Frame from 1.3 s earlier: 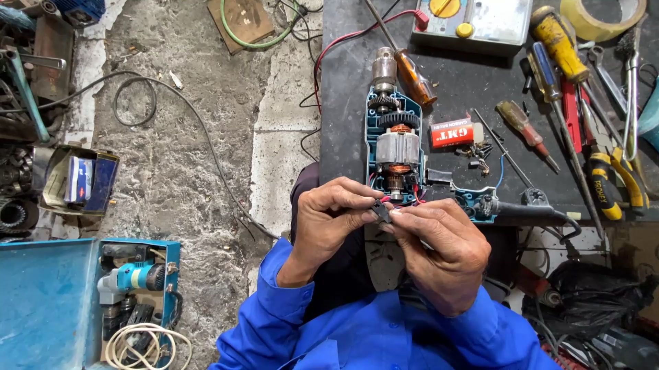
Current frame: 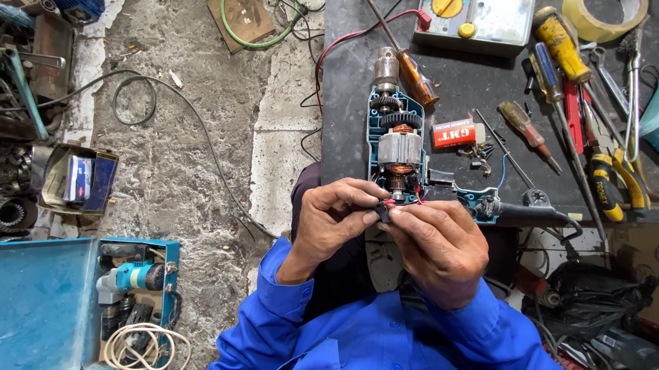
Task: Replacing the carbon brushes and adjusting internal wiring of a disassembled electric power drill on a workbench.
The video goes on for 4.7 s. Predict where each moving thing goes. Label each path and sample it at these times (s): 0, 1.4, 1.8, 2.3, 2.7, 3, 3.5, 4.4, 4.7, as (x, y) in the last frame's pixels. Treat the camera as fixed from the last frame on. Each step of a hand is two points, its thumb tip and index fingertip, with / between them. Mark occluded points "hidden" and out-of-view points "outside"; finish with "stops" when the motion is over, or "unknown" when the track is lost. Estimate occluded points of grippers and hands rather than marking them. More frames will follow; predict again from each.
black plastic brush holder with red wire terminals: (382, 213) (383, 205) (378, 187) (370, 180) stops
carbon brush with spring and brass cap: hidden (399, 213) (412, 211) (413, 228) (418, 234) (426, 241) (424, 242) (422, 233) (426, 232)
left hand: (378, 217)/(376, 203) (377, 212)/(374, 199) (377, 206)/(371, 188) (413, 236)/(412, 212) (420, 242)/(417, 222) (424, 244)/(425, 232) (423, 242)/(422, 233) (421, 235)/(423, 220) (426, 242)/(414, 216)
right hand: (389, 214)/(390, 214) (406, 219)/(413, 215) (418, 216)/(425, 213) (418, 233)/(425, 223) (424, 234)/(428, 227) (428, 231)/(427, 227) (430, 234)/(429, 228) (426, 241)/(439, 235) (434, 238)/(442, 232)

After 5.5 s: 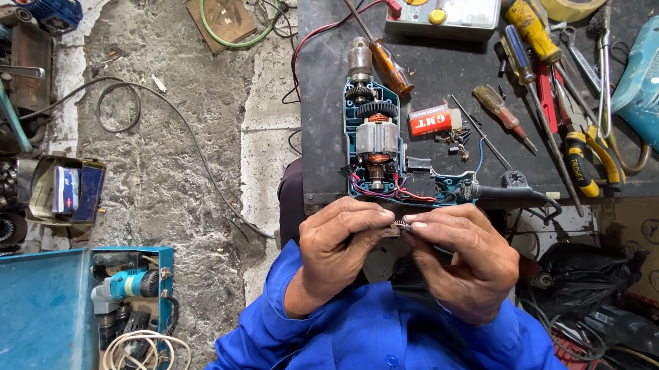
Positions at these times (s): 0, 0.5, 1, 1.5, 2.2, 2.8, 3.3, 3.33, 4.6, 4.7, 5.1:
carbon brush with spring and brass cap: (401, 224) (398, 230) (401, 232) (399, 232) (395, 231) (406, 222) (405, 226) (405, 226) (382, 221) (384, 217) (373, 196)
left hand: (389, 226)/(388, 216) (389, 232)/(389, 222) (395, 235)/(391, 221) (389, 232)/(391, 222) (388, 230)/(389, 219) (392, 230)/(396, 220) (392, 233)/(394, 218) (392, 233)/(394, 217) (358, 216)/(350, 199) (339, 198)/(331, 175) (340, 185)/(342, 152)
right hand: (407, 232)/(417, 226) (404, 236)/(412, 230) (408, 238)/(414, 234) (407, 240)/(413, 235) (401, 237)/(408, 233) (414, 228)/(417, 218) (418, 231)/(416, 223) (417, 231)/(416, 223) (388, 229)/(388, 218) (391, 227)/(390, 214) (385, 204)/(377, 194)

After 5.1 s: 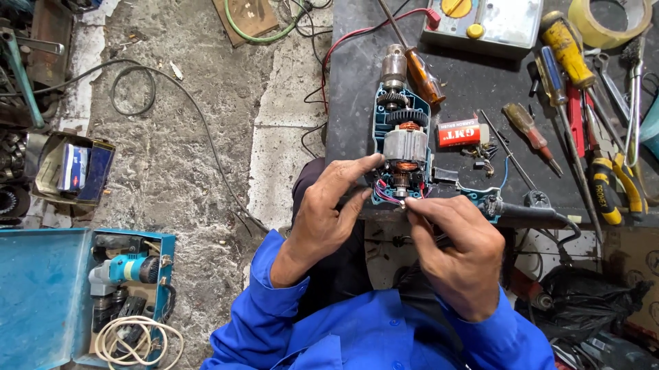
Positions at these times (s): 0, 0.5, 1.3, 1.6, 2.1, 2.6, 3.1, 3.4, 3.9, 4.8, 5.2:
black plastic brush holder with red wire terminals: (372, 177) (377, 182) (386, 194) (386, 193) (390, 195) (392, 195) (393, 197) (393, 199) (396, 201) stops
carbon brush with spring and brass cap: (403, 203) (385, 189) (395, 196) (396, 194) (401, 197) (415, 201) (411, 206) (406, 205) stops
left hand: (370, 189)/(376, 157) (370, 188)/(382, 171) (391, 203)/(392, 181) (393, 202)/(391, 177) (397, 204)/(394, 181) (395, 206)/(392, 185) (394, 206)/(389, 192) (396, 210)/(391, 194) (397, 211)/(397, 195) (402, 210)/(401, 200) (395, 208)/(395, 199)
right hand: (414, 212)/(408, 202) (390, 192)/(387, 190) (397, 195)/(394, 195) (399, 193)/(395, 195) (403, 203)/(399, 193) (424, 215)/(423, 198) (425, 216)/(421, 199) (416, 220)/(412, 206) (416, 215)/(412, 205) (412, 215)/(410, 209) (410, 214)/(412, 204)

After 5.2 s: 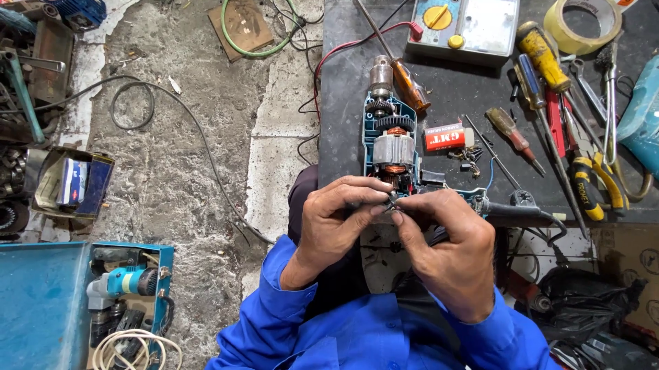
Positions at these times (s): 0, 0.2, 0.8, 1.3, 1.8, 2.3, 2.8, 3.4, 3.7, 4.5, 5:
black plastic brush holder with red wire terminals: (387, 203) (388, 203) (389, 208) (388, 209) (395, 204) (394, 200) (392, 188) (382, 193) (373, 202) (374, 211) (373, 219)
left hand: (383, 207)/(383, 198) (382, 207)/(378, 198) (385, 214)/(380, 200) (382, 217)/(375, 209) (390, 208)/(391, 196) (389, 202)/(389, 187) (387, 193)/(387, 175) (379, 198)/(380, 172) (369, 205)/(370, 183) (378, 220)/(373, 201) (369, 220)/(373, 209)
right hand: (398, 212)/(399, 203) (395, 212)/(399, 201) (396, 215)/(403, 206) (395, 217)/(404, 214) (402, 213)/(411, 205) (399, 213)/(407, 204) (405, 201)/(406, 195) (403, 200)/(405, 195) (391, 197)/(392, 197) (388, 204)/(389, 205) (387, 212)/(384, 215)

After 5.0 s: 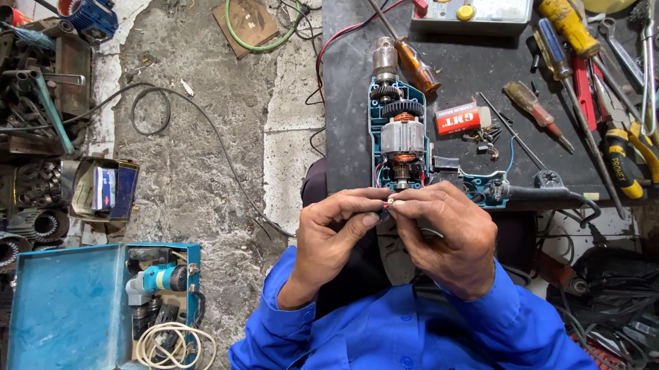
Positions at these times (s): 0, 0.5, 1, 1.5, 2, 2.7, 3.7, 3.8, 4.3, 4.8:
black plastic brush holder with red wire terminals: (382, 213) (382, 211) (379, 205) (379, 204) (375, 200) (378, 202) (385, 208) stops
left hand: (377, 215)/(382, 203) (377, 211)/(378, 198) (370, 204)/(380, 191) (368, 202)/(382, 190) (362, 197)/(375, 187) (366, 201)/(379, 188) (374, 206)/(381, 192) (376, 208)/(382, 193) (378, 209)/(383, 198) (377, 210)/(382, 200)
right hand: (395, 206)/(391, 210) (399, 204)/(396, 206) (393, 221)/(399, 211) (389, 220)/(395, 213) (391, 218)/(393, 202) (387, 223)/(392, 216) (391, 220)/(394, 211) (394, 217)/(397, 212) (391, 219)/(398, 220) (396, 224)/(398, 219)

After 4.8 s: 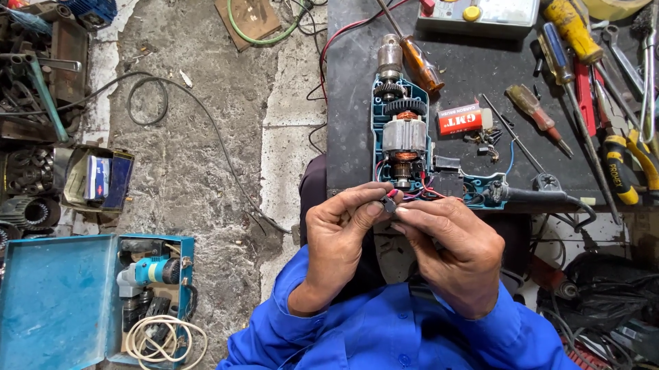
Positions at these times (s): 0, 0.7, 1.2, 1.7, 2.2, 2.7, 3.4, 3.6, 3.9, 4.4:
black plastic brush holder with red wire terminals: (389, 206) (393, 210) (398, 214) (398, 217) (397, 217) (389, 208) (399, 218) stops
left hand: (380, 207)/(384, 197) (383, 212)/(387, 203) (392, 218)/(390, 205) (395, 224)/(389, 214) (394, 224)/(385, 215) (382, 211)/(377, 203) (393, 224)/(382, 216) (397, 226)/(385, 221) stops
right hand: (398, 221)/(400, 216) (400, 222)/(406, 223) (403, 223)/(412, 225) (404, 223)/(413, 227) (405, 226)/(415, 221) (399, 224)/(407, 213) (405, 225)/(412, 226) stops

